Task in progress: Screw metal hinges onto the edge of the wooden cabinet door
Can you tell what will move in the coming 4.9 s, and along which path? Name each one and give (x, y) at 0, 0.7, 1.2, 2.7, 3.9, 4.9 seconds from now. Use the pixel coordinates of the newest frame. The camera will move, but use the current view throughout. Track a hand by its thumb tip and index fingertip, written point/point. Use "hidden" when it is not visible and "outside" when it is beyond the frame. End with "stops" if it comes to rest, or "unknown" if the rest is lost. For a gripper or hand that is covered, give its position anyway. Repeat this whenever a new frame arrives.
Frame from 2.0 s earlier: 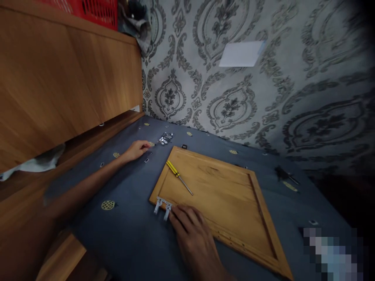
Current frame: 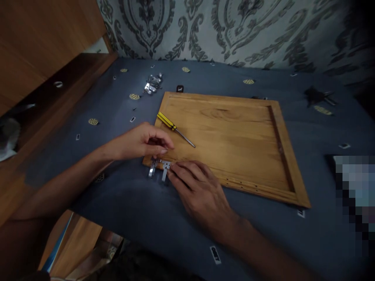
left hand: (168, 152)/(170, 152) (166, 161)/(168, 163) (167, 163)/(169, 165) (168, 167)/(166, 164) (167, 162)/(168, 160) (166, 165)/(164, 164)

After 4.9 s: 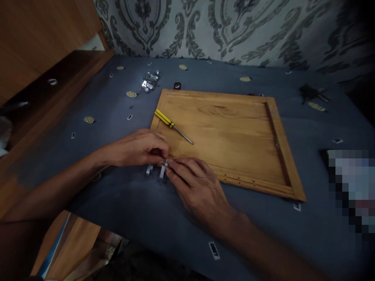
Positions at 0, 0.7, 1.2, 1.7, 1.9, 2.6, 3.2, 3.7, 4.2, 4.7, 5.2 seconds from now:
yellow and black screwdriver: (172, 125) (172, 125) (171, 127) (156, 121) (147, 122) (154, 131) (153, 134) (154, 133) (151, 130) (153, 131) (154, 132)
left hand: (164, 162)/(162, 161) (164, 146)/(163, 144) (160, 127)/(166, 120) (156, 116)/(152, 110) (155, 111)/(153, 106) (164, 124)/(157, 121) (162, 131)/(160, 121) (159, 131)/(162, 115) (155, 126)/(159, 105) (158, 130)/(163, 112) (158, 130)/(168, 106)

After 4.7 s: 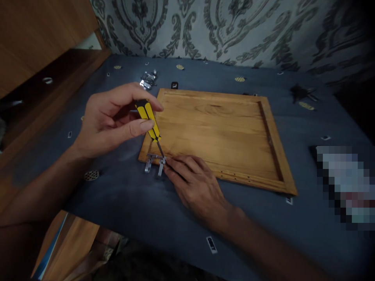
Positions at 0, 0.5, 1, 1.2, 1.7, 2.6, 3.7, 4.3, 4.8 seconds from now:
left hand: (156, 126)/(161, 109) (157, 127)/(166, 103) (159, 135)/(166, 94) (157, 130)/(162, 93) (158, 129)/(161, 94) (161, 129)/(163, 102) (156, 127)/(154, 92) (160, 128)/(164, 99) (163, 134)/(160, 95)

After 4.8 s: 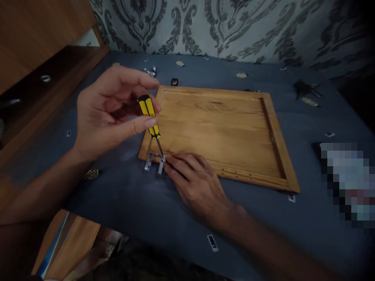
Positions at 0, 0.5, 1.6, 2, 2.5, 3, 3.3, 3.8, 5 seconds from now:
yellow and black screwdriver: (152, 124) (143, 115) (153, 124) (143, 127) (155, 123) (162, 128) (152, 116) (159, 124) (158, 125)
left hand: (162, 131)/(159, 89) (148, 120)/(145, 73) (161, 126)/(160, 93) (163, 123)/(165, 100) (163, 125)/(168, 108) (166, 137)/(169, 109) (161, 123)/(156, 90) (164, 134)/(166, 103) (162, 131)/(175, 66)

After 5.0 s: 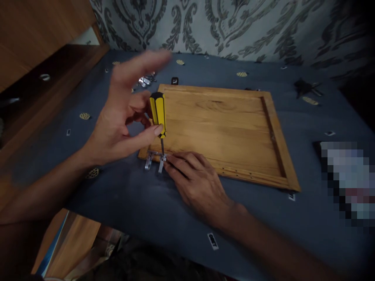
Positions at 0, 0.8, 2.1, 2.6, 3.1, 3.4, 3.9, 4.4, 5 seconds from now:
yellow and black screwdriver: (159, 123) (158, 126) (157, 125) (159, 125) (159, 126) (152, 119) (158, 127) (157, 126) (149, 116)
left hand: (162, 130)/(177, 62) (161, 133)/(184, 90) (161, 131)/(175, 96) (165, 130)/(173, 97) (157, 134)/(180, 98) (151, 126)/(172, 81) (157, 135)/(181, 99) (165, 136)/(176, 103) (159, 124)/(169, 78)

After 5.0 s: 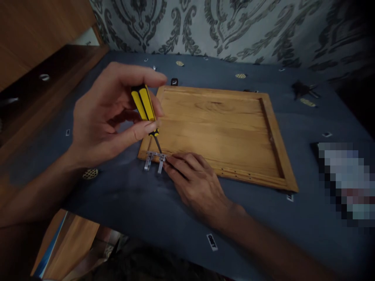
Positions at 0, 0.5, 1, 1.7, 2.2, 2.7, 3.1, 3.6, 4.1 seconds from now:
yellow and black screwdriver: (149, 117) (155, 125) (159, 129) (152, 120) (156, 125) (158, 128) (158, 126) (150, 117) (157, 125)
left hand: (158, 124)/(168, 79) (163, 130)/(172, 94) (166, 136)/(178, 103) (157, 125)/(170, 81) (160, 134)/(176, 92) (162, 134)/(180, 98) (165, 133)/(184, 100) (158, 121)/(161, 75) (162, 132)/(171, 94)

